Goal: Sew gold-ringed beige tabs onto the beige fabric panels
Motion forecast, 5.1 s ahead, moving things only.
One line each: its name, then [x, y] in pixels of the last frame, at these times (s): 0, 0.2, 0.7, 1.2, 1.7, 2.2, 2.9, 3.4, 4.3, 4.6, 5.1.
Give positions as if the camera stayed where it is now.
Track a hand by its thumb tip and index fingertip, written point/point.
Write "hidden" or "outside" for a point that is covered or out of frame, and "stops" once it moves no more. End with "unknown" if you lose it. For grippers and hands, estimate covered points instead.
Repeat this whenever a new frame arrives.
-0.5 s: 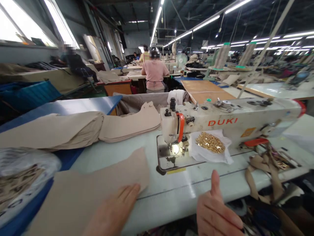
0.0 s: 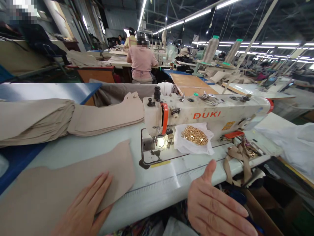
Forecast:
beige fabric panel: [66, 190] [68, 190] [68, 199] [83, 199] [99, 174] stops
small beige fabric tab: hidden hidden hidden hidden hidden outside [153, 166] [143, 150] [144, 151] [144, 151] [149, 157]
small gold ring: hidden hidden hidden hidden hidden hidden hidden hidden hidden [179, 136] [153, 156]
left hand: [108, 202]/[111, 178] [107, 200]/[116, 180] [117, 206]/[135, 182] [133, 212]/[136, 188] outside outside [152, 168]/[156, 169] [143, 151]/[143, 152] [143, 152]/[144, 153] [144, 154]/[146, 154] [146, 159]/[148, 162]
right hand: [224, 178]/[214, 193] [211, 164]/[211, 185] [152, 187]/[144, 186] [148, 185]/[139, 179] [146, 187]/[136, 181] [149, 188]/[137, 184] [153, 169]/[151, 176] [185, 136]/[183, 139] [184, 134]/[182, 137] [184, 138]/[178, 139] [153, 158]/[152, 157]

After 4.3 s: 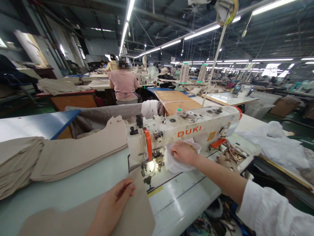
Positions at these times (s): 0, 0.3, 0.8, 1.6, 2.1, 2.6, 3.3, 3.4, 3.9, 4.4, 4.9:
small beige fabric tab: [133, 182] [133, 182] [139, 190] [139, 200] [139, 199] [133, 195] [136, 200] [135, 199] [137, 195] [137, 194] [140, 192]
small gold ring: hidden [170, 156] [144, 187] [142, 198] [142, 196] [137, 193] [134, 201] [134, 200] [134, 196] [135, 196] [138, 192]
left hand: [133, 185]/[134, 185] [133, 187]/[136, 185] [136, 192]/[139, 195] [140, 201]/[139, 205] [139, 201]/[139, 204] [133, 187]/[135, 195] [133, 206]/[131, 206] [132, 206]/[131, 206] [135, 200]/[130, 202] [136, 197]/[133, 197] [134, 192]/[136, 189]
right hand: [175, 152]/[174, 155] [175, 157]/[169, 160] [144, 189]/[143, 188] [142, 201]/[147, 193] [141, 196]/[143, 192] [136, 196]/[140, 192] [132, 211]/[137, 199] [134, 212]/[138, 201] [143, 196]/[143, 199] [140, 195]/[141, 190] [143, 193]/[143, 197]

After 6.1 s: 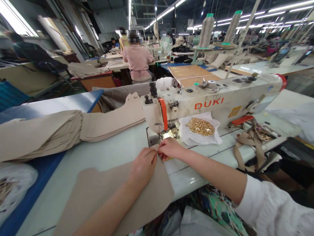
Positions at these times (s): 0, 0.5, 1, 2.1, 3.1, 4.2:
beige fabric panel: [115, 193] [116, 192] [116, 190] [116, 188] [119, 186] [124, 167]
left hand: [156, 153]/[159, 157] [156, 153]/[159, 156] [156, 153]/[159, 156] [157, 152]/[160, 156] [159, 151]/[162, 152] [160, 140]/[163, 140]
right hand: [159, 153]/[159, 156] [167, 157]/[165, 159] [162, 166]/[164, 164] [162, 167]/[161, 167] [164, 158]/[163, 158] [165, 147]/[165, 147]

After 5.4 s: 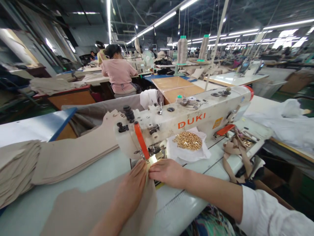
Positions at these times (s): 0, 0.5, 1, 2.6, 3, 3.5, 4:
beige fabric panel: [101, 211] [114, 192] [109, 199] hidden [73, 149] [73, 154] [73, 154]
right hand: [151, 180]/[153, 180] [151, 175]/[152, 176] [150, 176]/[153, 177] [149, 203]/[142, 200] [150, 200]/[143, 203] [149, 206]/[143, 205] [151, 206]/[144, 204]

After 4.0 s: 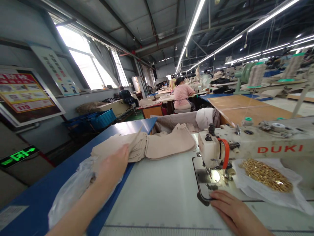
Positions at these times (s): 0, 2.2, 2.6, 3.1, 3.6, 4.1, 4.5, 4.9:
beige fabric panel: [115, 146] [166, 205] stops
small beige fabric tab: hidden hidden [194, 177] [198, 177] [198, 176] [198, 176] [199, 179] [204, 186]
small gold ring: hidden hidden hidden hidden hidden [245, 157] [249, 177] [226, 184]
right hand: [217, 211]/[209, 205] [277, 186]/[262, 179] [242, 163]/[240, 166] [247, 166]/[243, 168] [250, 167]/[241, 165] [254, 165]/[246, 162] [252, 180]/[252, 178] [228, 188]/[230, 185]

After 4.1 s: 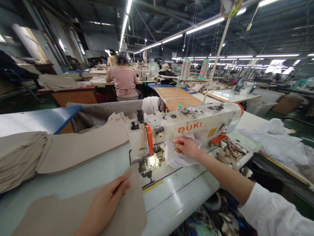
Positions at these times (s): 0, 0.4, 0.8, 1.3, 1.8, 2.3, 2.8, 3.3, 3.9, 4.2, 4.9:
small beige fabric tab: [130, 175] [130, 178] [136, 183] [131, 185] [131, 185] [129, 187] [129, 190] [131, 196] [137, 204] [140, 199] [142, 196]
small gold ring: [175, 141] [173, 159] [153, 174] [134, 183] [133, 183] [131, 187] [132, 190] [134, 193] [135, 204] [138, 200] [140, 198]
left hand: [126, 182]/[130, 181] [127, 183]/[132, 183] [131, 190]/[137, 188] [131, 188]/[132, 196] [129, 187]/[128, 198] [130, 189]/[131, 188] [128, 186]/[132, 186] [137, 192]/[133, 196] [132, 208]/[132, 207] [136, 204]/[132, 205] [143, 198]/[138, 198]
right hand: [180, 145]/[175, 145] [174, 161]/[175, 159] [154, 178]/[158, 173] [135, 184]/[134, 180] [136, 184]/[133, 181] [138, 190]/[129, 189] [131, 192]/[135, 188] [132, 195]/[138, 191] [140, 212]/[140, 210] [146, 202]/[144, 206] [144, 199]/[144, 201]

